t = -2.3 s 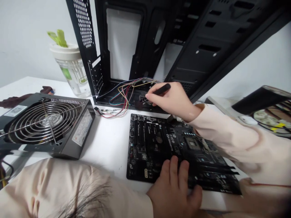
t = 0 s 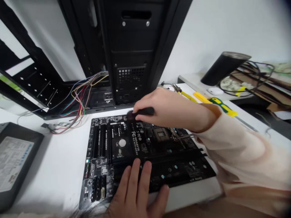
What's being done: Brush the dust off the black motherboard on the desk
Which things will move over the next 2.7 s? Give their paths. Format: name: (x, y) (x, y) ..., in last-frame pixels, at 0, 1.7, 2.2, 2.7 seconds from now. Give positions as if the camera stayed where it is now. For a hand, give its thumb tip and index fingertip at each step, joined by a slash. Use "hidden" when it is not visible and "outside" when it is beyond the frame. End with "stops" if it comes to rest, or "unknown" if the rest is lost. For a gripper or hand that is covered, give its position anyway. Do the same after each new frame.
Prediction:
black dusting brush: (142, 113) (182, 99) (186, 96) (181, 102)
right hand: (137, 114)/(136, 115) (176, 98)/(177, 103) (180, 93)/(180, 100) (178, 99)/(179, 104)

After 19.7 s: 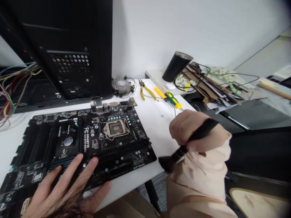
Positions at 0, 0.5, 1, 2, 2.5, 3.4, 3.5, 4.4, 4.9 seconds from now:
black dusting brush: (189, 144) (200, 142) (200, 159) (145, 185) (107, 203) outside outside hidden outside
right hand: (182, 151)/(186, 151) (207, 148)/(198, 146) (185, 154)/(188, 161) unknown

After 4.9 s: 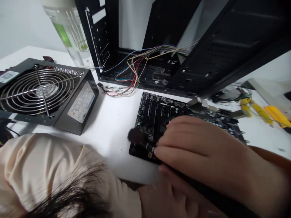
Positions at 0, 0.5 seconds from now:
black dusting brush: (184, 175) (198, 175)
right hand: (161, 170)/(168, 180) (163, 166)/(158, 165)

